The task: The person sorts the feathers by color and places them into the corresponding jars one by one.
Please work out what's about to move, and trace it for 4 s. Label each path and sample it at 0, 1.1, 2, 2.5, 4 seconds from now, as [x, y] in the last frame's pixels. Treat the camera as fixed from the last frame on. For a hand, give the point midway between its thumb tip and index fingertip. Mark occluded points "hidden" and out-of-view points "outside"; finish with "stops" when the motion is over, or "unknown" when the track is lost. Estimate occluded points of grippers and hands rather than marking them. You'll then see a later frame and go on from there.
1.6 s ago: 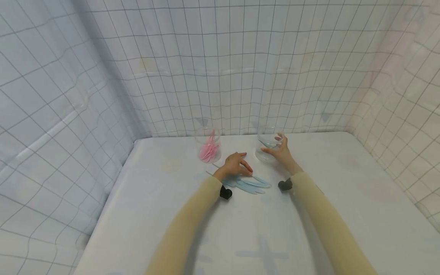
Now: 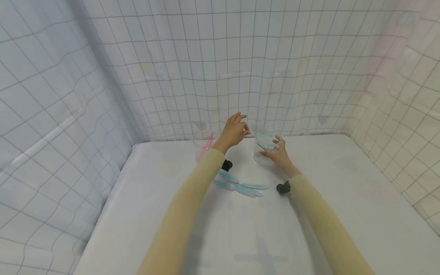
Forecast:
light blue feather: [250, 191] [250, 191] [250, 191] [249, 183] [264, 142]
left hand: [242, 133] [230, 148] [223, 181] [223, 175] [244, 132]

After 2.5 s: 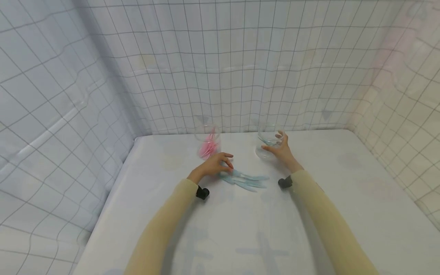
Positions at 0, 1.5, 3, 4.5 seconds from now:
light blue feather: [251, 178] [267, 138] hidden hidden
light blue feather: [253, 183] [253, 183] [253, 183] [258, 156]
left hand: [225, 170] [246, 126] [225, 176] [230, 159]

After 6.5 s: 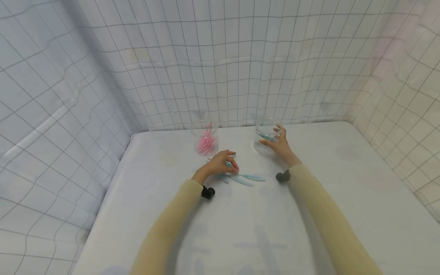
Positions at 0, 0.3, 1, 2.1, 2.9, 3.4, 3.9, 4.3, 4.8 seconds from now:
light blue feather: [252, 177] [252, 177] [251, 177] [263, 124] hidden hidden hidden hidden hidden
left hand: [230, 170] [229, 173] [227, 174] [241, 122] [237, 136] [227, 163] [221, 175] stops

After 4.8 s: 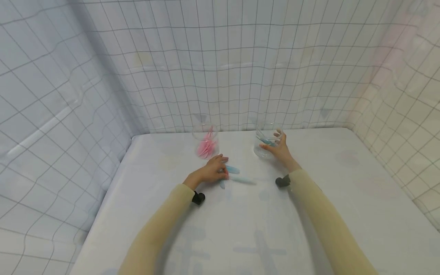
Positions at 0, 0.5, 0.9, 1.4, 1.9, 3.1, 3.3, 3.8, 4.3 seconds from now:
light blue feather: [241, 180] [253, 149] [257, 129] [265, 139] hidden hidden hidden hidden hidden
light blue feather: [221, 183] [221, 183] [221, 183] [221, 183] [221, 183] [221, 183] [221, 183] [219, 172] [221, 172]
left hand: [220, 176] [230, 149] [235, 131] [243, 128] [225, 146] [201, 166] [201, 167] [198, 170] [199, 171]

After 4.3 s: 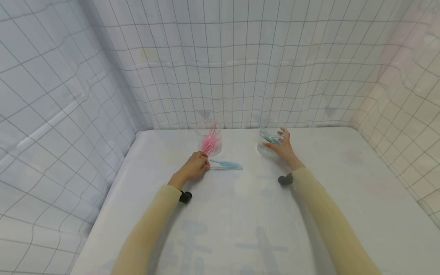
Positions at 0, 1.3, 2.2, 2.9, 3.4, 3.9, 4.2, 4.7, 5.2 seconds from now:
light blue feather: [224, 168] [264, 126] hidden [266, 163] [267, 157] [257, 139] [260, 123] [271, 135] hidden
left hand: [202, 167] [244, 124] [249, 149] [249, 151] [246, 154] [234, 128] [238, 114] [252, 120] [228, 149]

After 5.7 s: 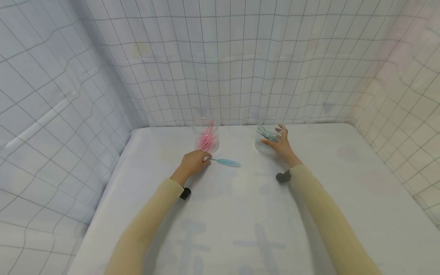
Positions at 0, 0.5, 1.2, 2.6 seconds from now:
light blue feather: [227, 162] [227, 161] [240, 161] [266, 131]
left hand: [204, 160] [200, 164] [211, 162] [241, 118]

